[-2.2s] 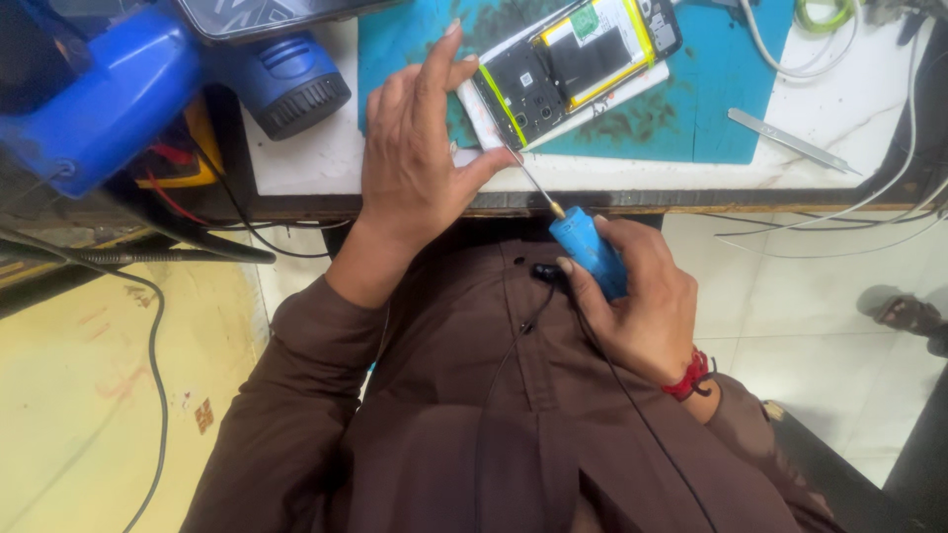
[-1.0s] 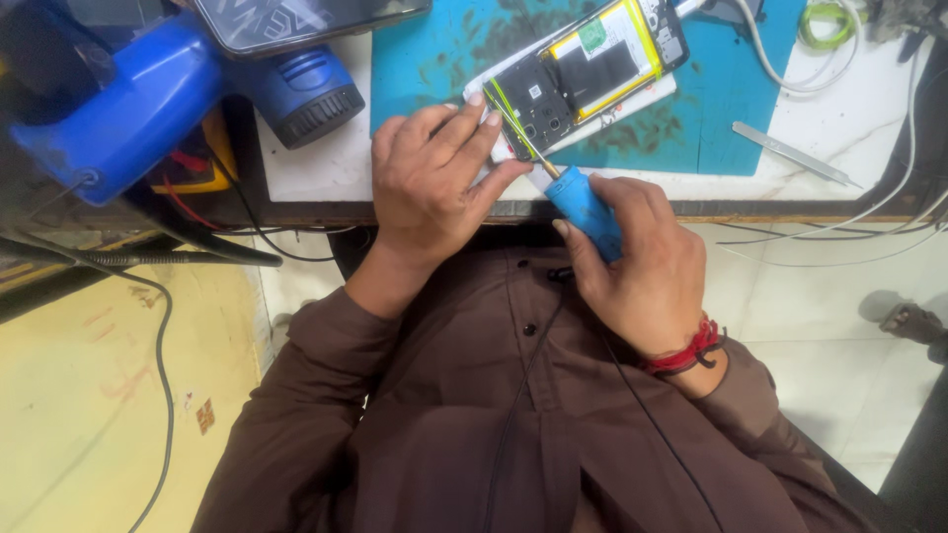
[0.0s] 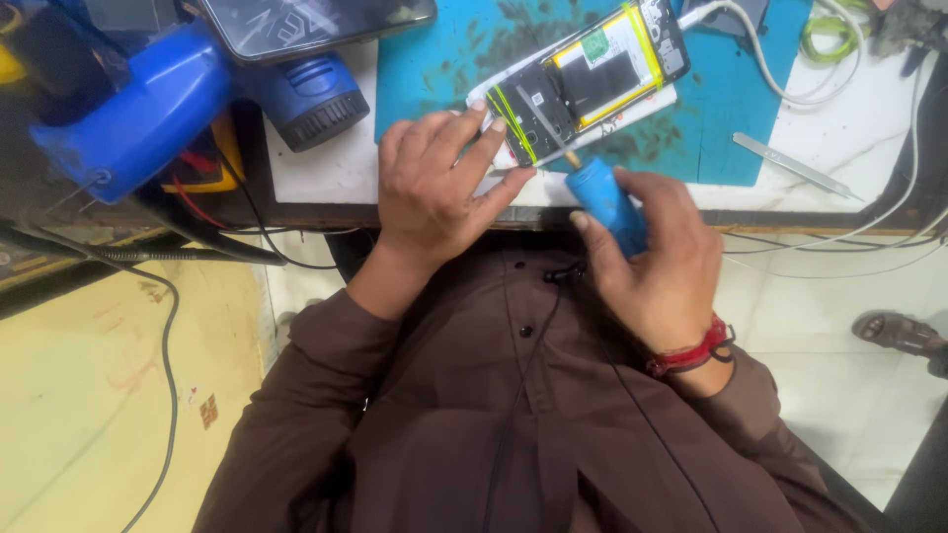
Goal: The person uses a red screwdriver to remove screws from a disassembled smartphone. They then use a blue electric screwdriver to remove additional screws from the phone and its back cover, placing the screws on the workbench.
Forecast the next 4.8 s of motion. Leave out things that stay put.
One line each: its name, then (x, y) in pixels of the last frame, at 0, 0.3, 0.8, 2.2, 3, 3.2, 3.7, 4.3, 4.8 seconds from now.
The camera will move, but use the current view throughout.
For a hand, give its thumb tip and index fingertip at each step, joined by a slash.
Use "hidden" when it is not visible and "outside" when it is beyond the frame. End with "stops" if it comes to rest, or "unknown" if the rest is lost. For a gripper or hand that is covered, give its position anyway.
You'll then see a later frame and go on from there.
blue electric screwdriver: (606, 203) (621, 184) (607, 167) (682, 233) (725, 203) (713, 195) (726, 185) (695, 168) (696, 159)
opened smartphone with yellow-edged battery: (584, 80) (588, 77) (589, 70) (602, 55) (602, 55) (602, 55) (620, 44) (596, 51) (589, 50)
left hand: (526, 171)/(497, 122) (528, 167)/(498, 121) (528, 163)/(500, 114) (556, 194)/(568, 135) (500, 240)/(464, 245) (583, 176)/(562, 129) (593, 131)/(566, 29) (619, 125)/(642, 61) (601, 116)/(648, 51)
right hand: (582, 214)/(616, 175) (609, 204)/(636, 156) (608, 200)/(625, 137) (670, 266)/(678, 207) (695, 220)/(743, 185) (683, 197)/(733, 168) (695, 186)/(747, 160) (670, 173)/(720, 141) (671, 164)/(718, 133)

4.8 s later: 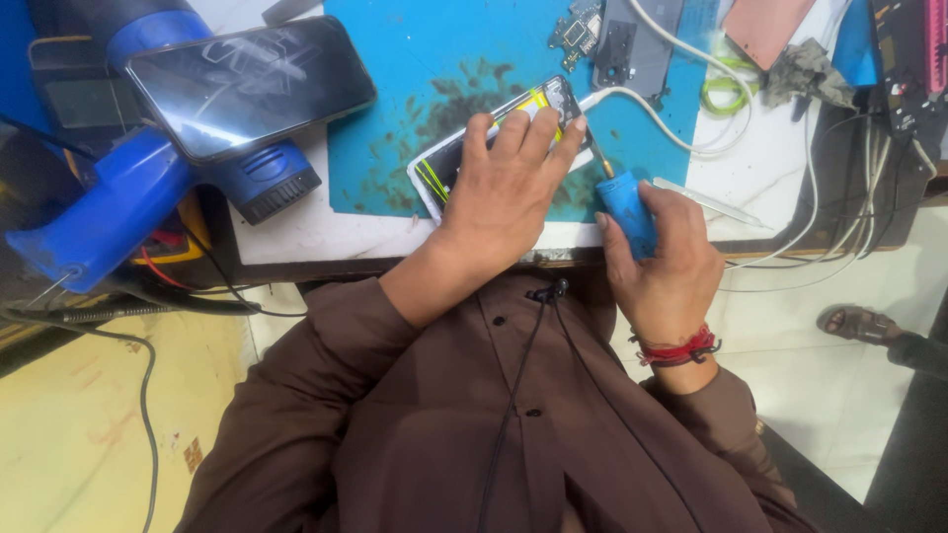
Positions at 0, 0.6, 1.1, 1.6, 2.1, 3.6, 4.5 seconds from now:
blue electric screwdriver: (627, 212) (629, 210) (631, 212) (631, 213) (629, 218) (634, 225) (639, 240)
right hand: (606, 216)/(642, 188) (607, 215)/(644, 188) (609, 216)/(645, 189) (610, 217)/(649, 191) (607, 220)/(645, 193) (611, 227)/(651, 201) (617, 242)/(656, 216)

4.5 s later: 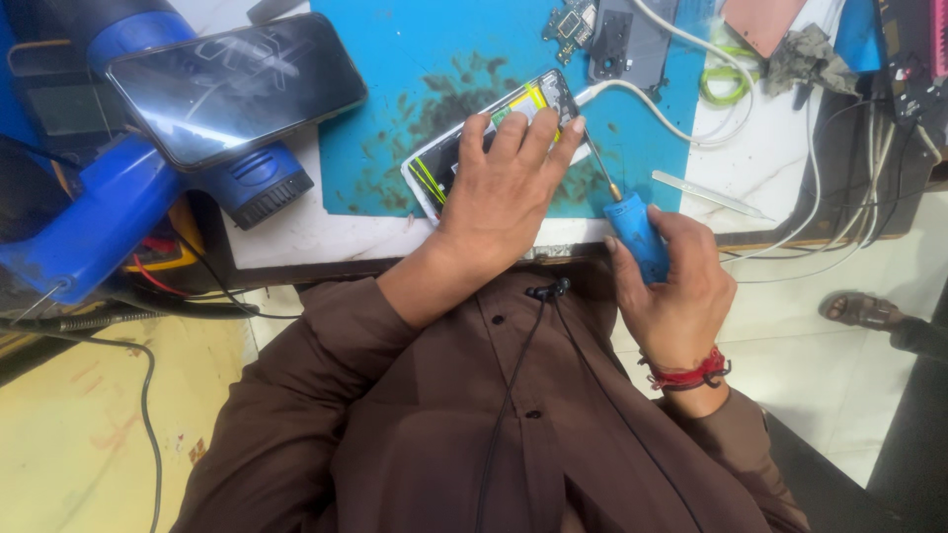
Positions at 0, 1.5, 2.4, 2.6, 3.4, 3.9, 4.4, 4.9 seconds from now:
blue electric screwdriver: (637, 237) (613, 262) (521, 300) (530, 312) (536, 320) (536, 320) (536, 320) (543, 322)
opened smartphone with yellow-edged battery: (493, 139) (482, 163) stops
left hand: (541, 175)/(573, 116) (564, 228)/(578, 171) (530, 217)/(555, 229) (542, 226)/(566, 245) (563, 250)/(581, 267) (561, 249)/(582, 267) (556, 246)/(580, 264) (565, 243)/(587, 260)
right hand: (614, 240)/(654, 213) (593, 280)/(627, 239) (633, 234)/(615, 205) (624, 170)/(539, 176) (634, 171)/(589, 236) (652, 153)/(563, 202) (604, 199)/(576, 213) (660, 128)/(627, 147)

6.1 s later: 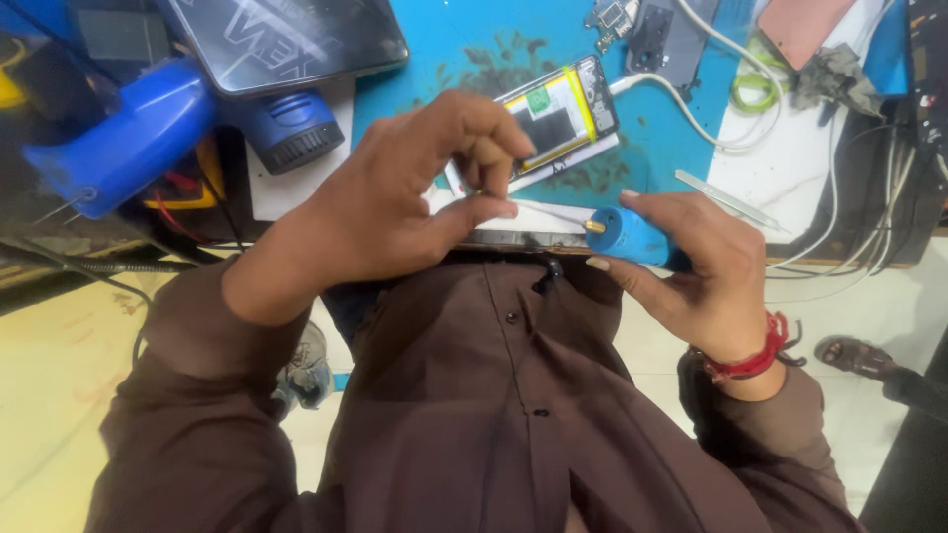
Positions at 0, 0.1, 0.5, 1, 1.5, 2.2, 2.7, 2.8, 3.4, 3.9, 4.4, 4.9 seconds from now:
blue electric screwdriver: (634, 240) (631, 245) (631, 265) (694, 205) (663, 208) (662, 209) (665, 212) (663, 199) (561, 200) (573, 210) (774, 276) (736, 116)
thin off-white charging cable: hidden hidden hidden hidden hidden hidden hidden hidden (801, 267) (825, 274) (914, 184) (862, 220)
left hand: (508, 210)/(505, 148) (505, 223)/(498, 166) (486, 265)/(434, 247) (505, 272)/(499, 260) (574, 153)/(610, 101) (571, 153)/(610, 99) (605, 173)/(631, 104) (632, 206)/(626, 129) (586, 189)/(587, 165) (604, 207)/(604, 180) (827, 289)/(840, 276) (760, 38)/(778, 61)
right hand: (601, 261)/(626, 198) (608, 261)/(629, 201) (625, 278)/(631, 226) (669, 213)/(711, 178) (638, 202)/(679, 190) (634, 211)/(682, 193) (643, 210)/(682, 195) (641, 223)/(678, 188) (830, 274)/(847, 267) (808, 280)/(810, 273) outside/(908, 202) (820, 337)/(803, 331)

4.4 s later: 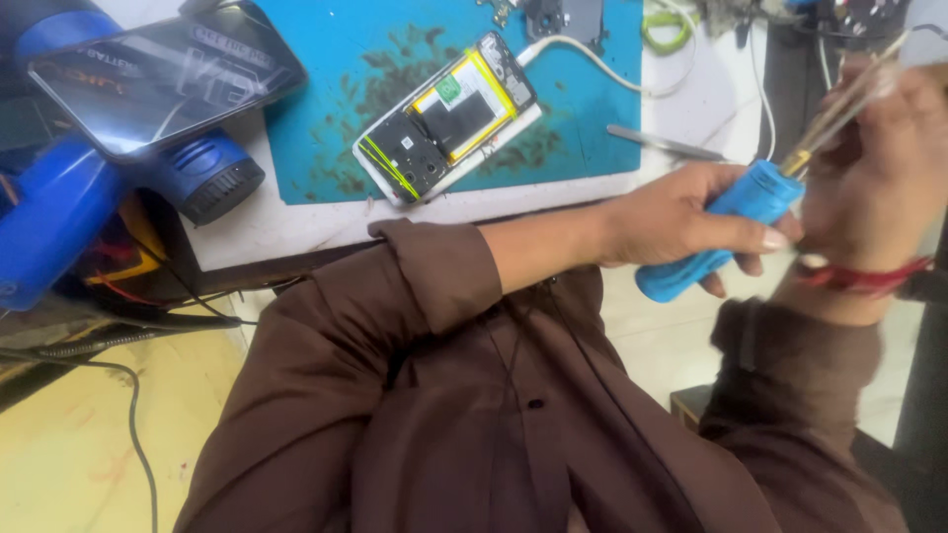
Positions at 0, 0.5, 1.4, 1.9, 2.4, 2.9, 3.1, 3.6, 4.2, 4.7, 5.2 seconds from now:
blue electric screwdriver: (726, 225) (648, 68) (459, 114) (419, 135) (410, 158) (414, 156) (415, 159) (416, 165) (555, 172) (614, 204) (611, 196)
opened smartphone with yellow-edged battery: (444, 117) (444, 117) (444, 117) (444, 117) (444, 117) (444, 117) (444, 117) (444, 117) (444, 117) (463, 112) (462, 108)
thin off-white charging cable: (856, 95) (829, 137) (760, 265) (533, 247) (520, 249) (518, 242) (517, 203) (520, 198) hidden hidden hidden
left hand: (776, 231)/(796, 211) outside/(677, 1) (412, 55)/(467, 58) (358, 94)/(413, 88) (377, 130)/(408, 123) (384, 127)/(409, 120) (390, 139)/(411, 128) (396, 156)/(412, 132) (551, 225)/(541, 143) (514, 145)/(535, 92) (510, 144)/(536, 89)
right hand: (902, 132)/(853, 116) (808, 268)/(793, 265) (725, 257)/(722, 241) (541, 205)/(529, 191) (529, 212)/(518, 202) (529, 205)/(517, 196) (533, 196)/(521, 189) (533, 196)/(521, 188) (554, 206)/(570, 140) (587, 209)/(628, 180) (588, 201)/(622, 175)

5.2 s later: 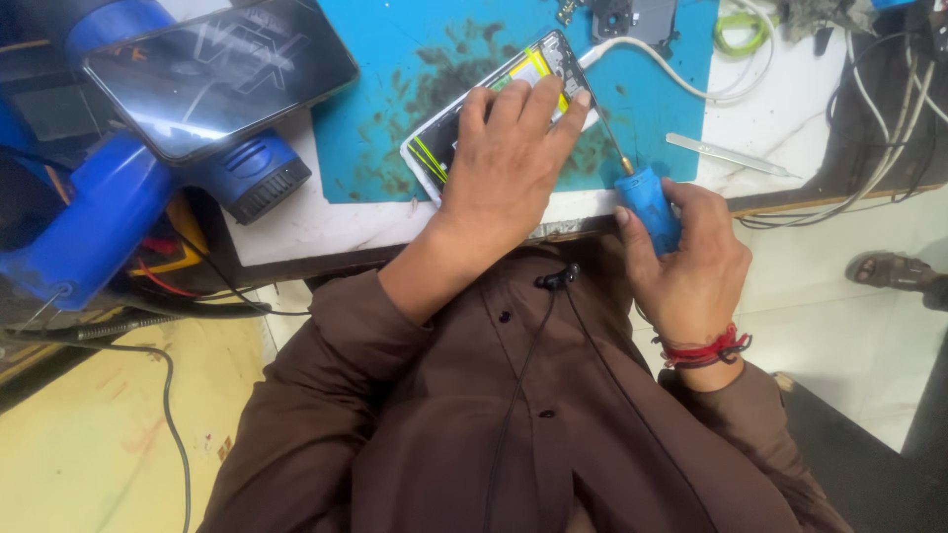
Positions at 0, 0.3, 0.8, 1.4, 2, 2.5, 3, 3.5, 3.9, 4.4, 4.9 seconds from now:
blue electric screwdriver: (649, 209) (647, 206) (646, 198) (638, 193) (629, 180) (627, 169) (627, 169) (630, 186) (622, 198) (584, 236) (576, 236)
opened smartphone with yellow-edged battery: (498, 108) (496, 105) (493, 108) (492, 109) (492, 108) (488, 110) (487, 111) (487, 127) (478, 132) (465, 126) (465, 126)
left hand: (545, 147)/(578, 91) (545, 146)/(578, 89) (544, 147)/(577, 88) (543, 148)/(575, 86) (542, 148)/(573, 86) (545, 151)/(572, 86) (537, 157)/(558, 91) (485, 210)/(402, 117) (476, 207)/(410, 132) (456, 156)/(497, 141) (425, 144)/(486, 157)
right hand: (623, 212)/(663, 187) (621, 212)/(663, 185) (622, 201)/(661, 177) (612, 196)/(652, 170) (605, 184)/(644, 157) (603, 178)/(644, 146) (603, 181)/(646, 149) (603, 193)/(645, 167) (591, 205)/(639, 180) (554, 242)/(600, 207) (546, 240)/(592, 211)

